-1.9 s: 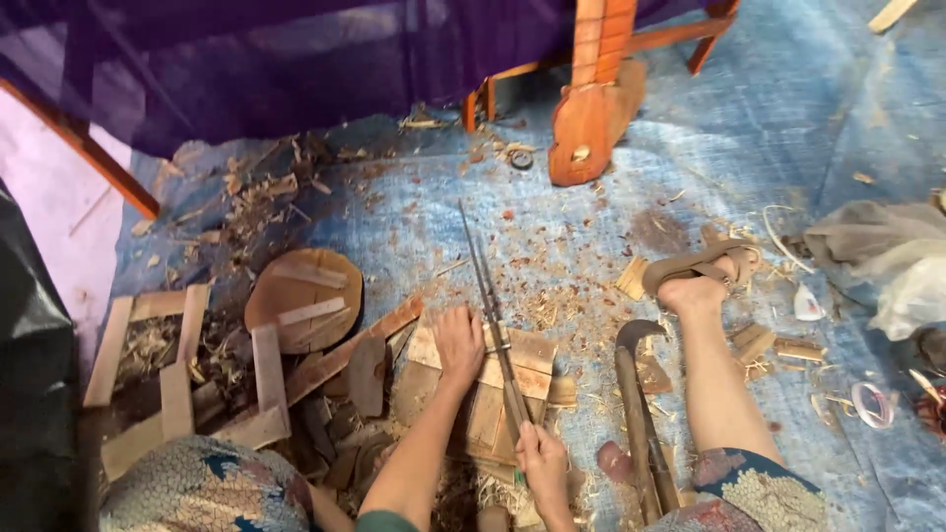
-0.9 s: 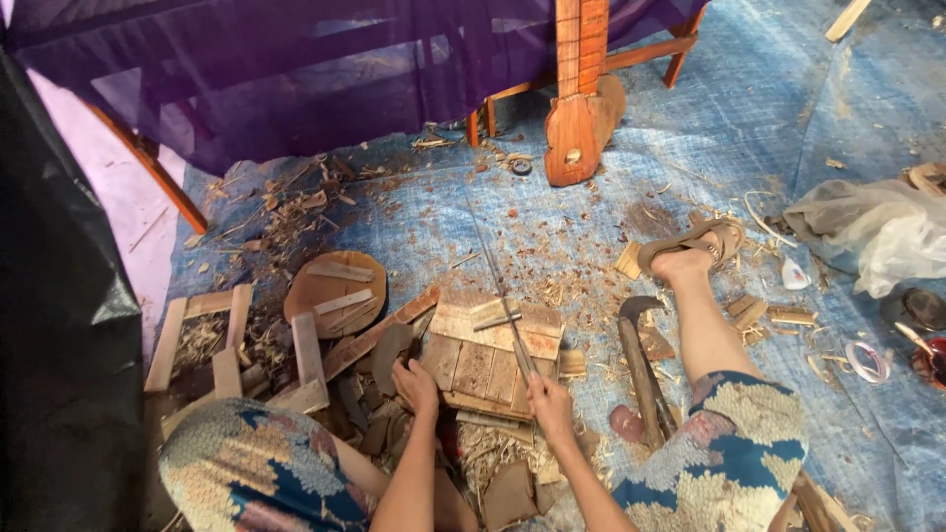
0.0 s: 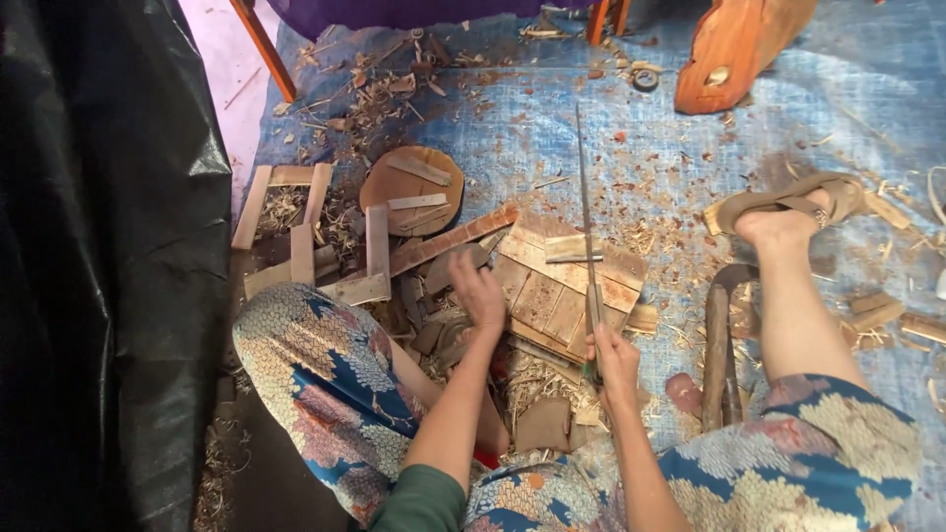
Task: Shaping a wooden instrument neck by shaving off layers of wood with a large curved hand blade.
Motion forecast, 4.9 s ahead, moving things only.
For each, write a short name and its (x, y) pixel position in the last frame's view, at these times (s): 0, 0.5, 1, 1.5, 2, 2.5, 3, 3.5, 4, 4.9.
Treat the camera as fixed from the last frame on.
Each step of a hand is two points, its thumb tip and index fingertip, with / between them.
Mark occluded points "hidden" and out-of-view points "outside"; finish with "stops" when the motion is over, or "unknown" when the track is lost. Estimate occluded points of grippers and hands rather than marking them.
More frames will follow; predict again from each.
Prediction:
long narrow hand saw: (588, 248) (575, 245) (580, 261) (585, 273) (587, 275) (588, 268) (590, 275) (586, 262) (587, 252) (587, 285)
small pale wood strip: (571, 250) (571, 228) (562, 215) (558, 211) stops
left hand: (484, 266)/(473, 248) (561, 231)/(557, 235) stops
right hand: (597, 325)/(584, 341) (577, 339)/(570, 343) (587, 355)/(577, 363) (603, 360)/(589, 383) (605, 369)/(593, 390) (604, 360)/(597, 384) (608, 371)/(597, 392) (599, 361)/(590, 381) (603, 351)/(591, 375) (606, 380)/(594, 400)

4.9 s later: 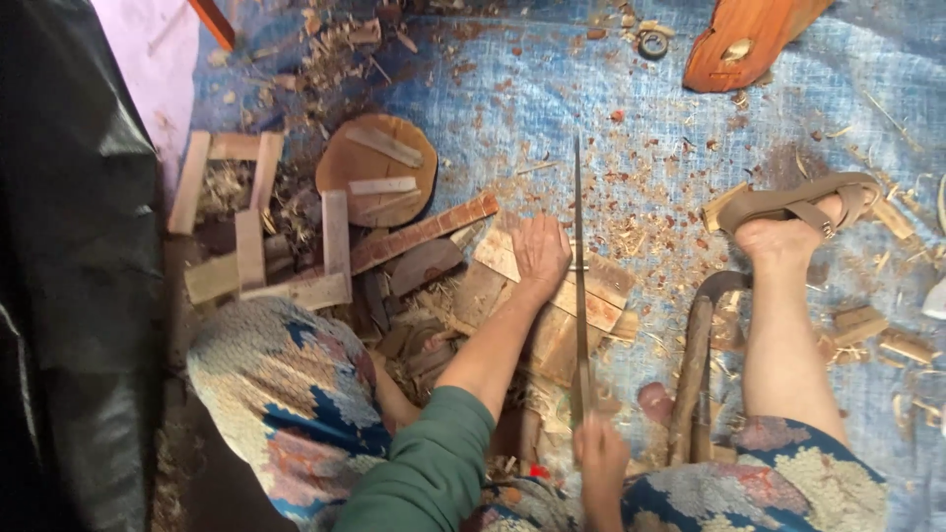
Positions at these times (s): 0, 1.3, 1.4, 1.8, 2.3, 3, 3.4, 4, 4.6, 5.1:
long narrow hand saw: (581, 299) (580, 311) (584, 297) (582, 310) (588, 303) (584, 258) (585, 291) (582, 251) (588, 293) (580, 250)
right hand: (593, 410)/(579, 430) (596, 419)/(583, 439) (600, 412)/(587, 437) (597, 421)/(579, 445) (607, 414)/(592, 447) (597, 371)/(582, 396) (599, 403)/(584, 425) (589, 367)/(575, 395) (600, 409)/(585, 434) (594, 350)/(576, 381)

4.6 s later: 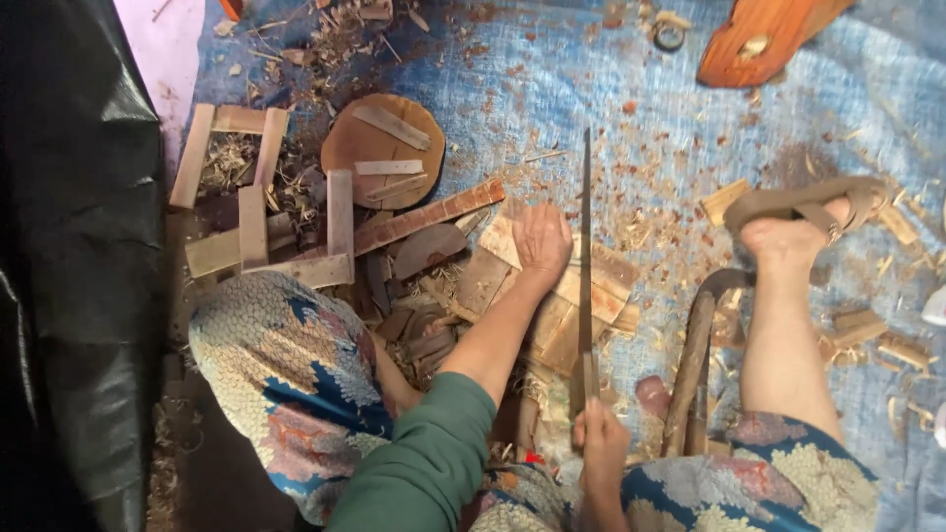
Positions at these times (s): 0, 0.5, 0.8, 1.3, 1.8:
long narrow hand saw: (585, 290) (580, 246) (586, 246) (654, 261) (658, 270)
left hand: (554, 224)/(556, 231) (559, 218)/(552, 228) (565, 228)/(553, 233) (569, 259)/(574, 255) (572, 252)/(566, 244)
right hand: (593, 405)/(577, 429) (590, 345)/(571, 376) (594, 348)/(575, 371) (631, 366)/(614, 375) (636, 370)/(618, 382)

